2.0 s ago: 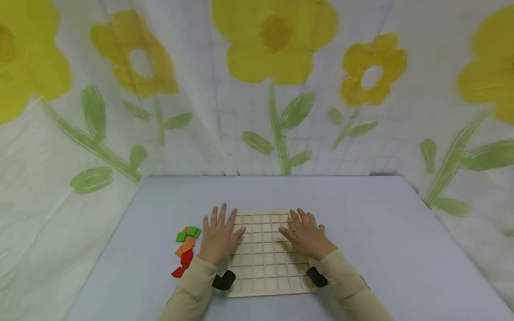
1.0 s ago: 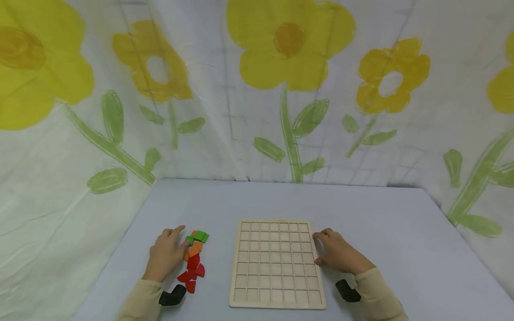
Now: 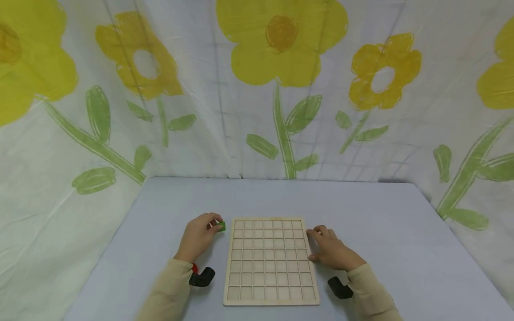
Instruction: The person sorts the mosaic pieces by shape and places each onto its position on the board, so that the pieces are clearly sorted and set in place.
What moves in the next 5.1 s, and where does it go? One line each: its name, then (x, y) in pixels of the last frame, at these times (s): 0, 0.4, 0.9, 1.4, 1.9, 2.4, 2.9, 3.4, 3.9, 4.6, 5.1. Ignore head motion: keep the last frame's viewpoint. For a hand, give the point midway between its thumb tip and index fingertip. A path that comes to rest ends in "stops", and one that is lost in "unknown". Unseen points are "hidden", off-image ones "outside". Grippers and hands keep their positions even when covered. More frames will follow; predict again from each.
green square tile: (221, 226) (238, 233) stops
green square tile: (193, 233) (193, 233) (193, 233) (193, 233) (193, 233) (193, 233) (193, 233) (194, 232) (194, 230) (216, 225) (242, 228)
left hand: (219, 225) (236, 230) (237, 229) (237, 231) (237, 233) (219, 232) (193, 231) (189, 234) (190, 232) (211, 231) (236, 232)

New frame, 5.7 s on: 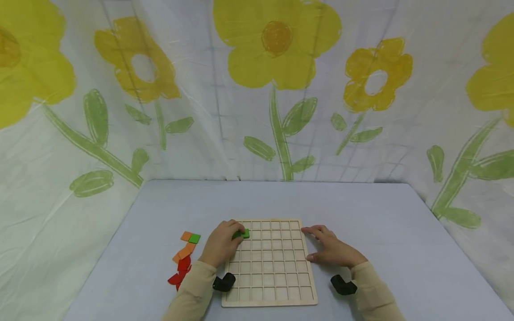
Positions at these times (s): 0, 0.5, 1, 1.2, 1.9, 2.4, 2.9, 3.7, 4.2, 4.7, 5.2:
orange square tile: (186, 236) (186, 236) (186, 236) (186, 236) (186, 236) (185, 237) (189, 237) (238, 228) (256, 232) stops
left hand: (241, 237) (242, 237) (243, 238) (240, 236) (184, 238) (184, 239) (189, 239) (238, 230) (257, 233) stops

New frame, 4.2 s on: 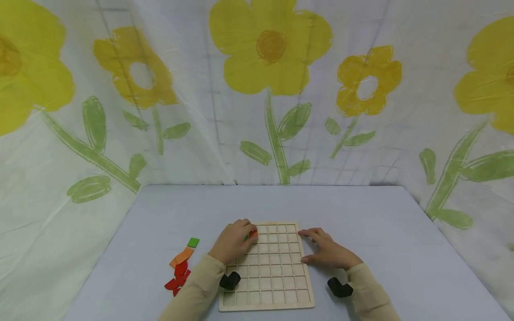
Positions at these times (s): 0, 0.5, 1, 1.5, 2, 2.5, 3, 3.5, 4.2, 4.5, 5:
green square tile: (193, 243) (193, 243) (193, 243) (193, 243) (193, 242) (194, 242) (199, 241) (233, 233) (258, 236) (262, 236) (264, 238)
left hand: (254, 236) (256, 238) (255, 238) (249, 239) (215, 241) (194, 242) (199, 241) (232, 234) (258, 237) (263, 238) (263, 240)

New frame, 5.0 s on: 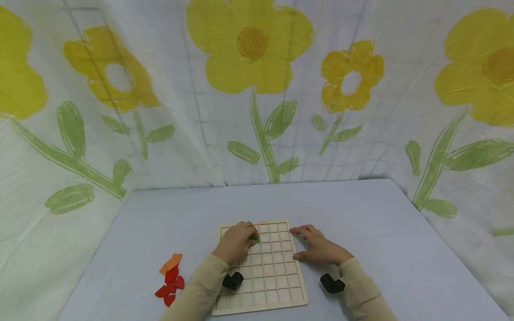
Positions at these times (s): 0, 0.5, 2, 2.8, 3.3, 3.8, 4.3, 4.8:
orange square tile: (170, 264) (170, 264) (168, 261) (207, 236) (244, 229) (263, 234) stops
left hand: (254, 240) (242, 236) (170, 262) (208, 238) (247, 232) (264, 239) stops

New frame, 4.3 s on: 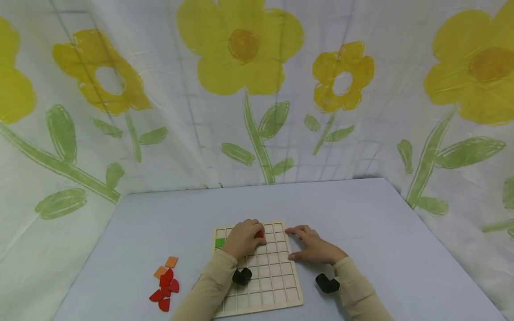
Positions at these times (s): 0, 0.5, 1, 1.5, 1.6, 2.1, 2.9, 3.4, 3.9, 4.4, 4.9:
orange square tile: (171, 261) (171, 261) (171, 261) hidden hidden hidden (170, 256) (216, 242) (251, 232) (268, 234) (270, 237)
left hand: (261, 241) (261, 240) (232, 241) (192, 244) (185, 245) (172, 258) (171, 257) (217, 244) (253, 233) (270, 235) (272, 238)

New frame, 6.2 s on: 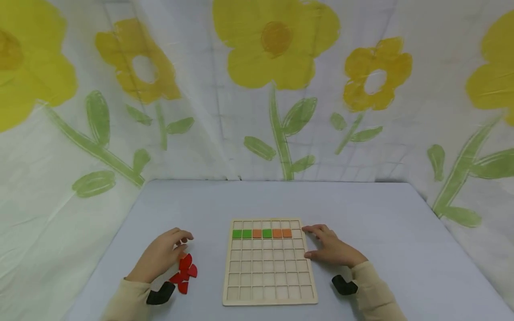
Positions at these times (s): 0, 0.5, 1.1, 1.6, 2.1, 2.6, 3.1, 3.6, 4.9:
orange square tile: hidden (181, 258) (180, 253) (202, 239) (241, 226) (272, 225) (294, 233) stops
left hand: (187, 244) (179, 259) (180, 256) (202, 240) (241, 231) (271, 230) (291, 236) (295, 237) (206, 253)

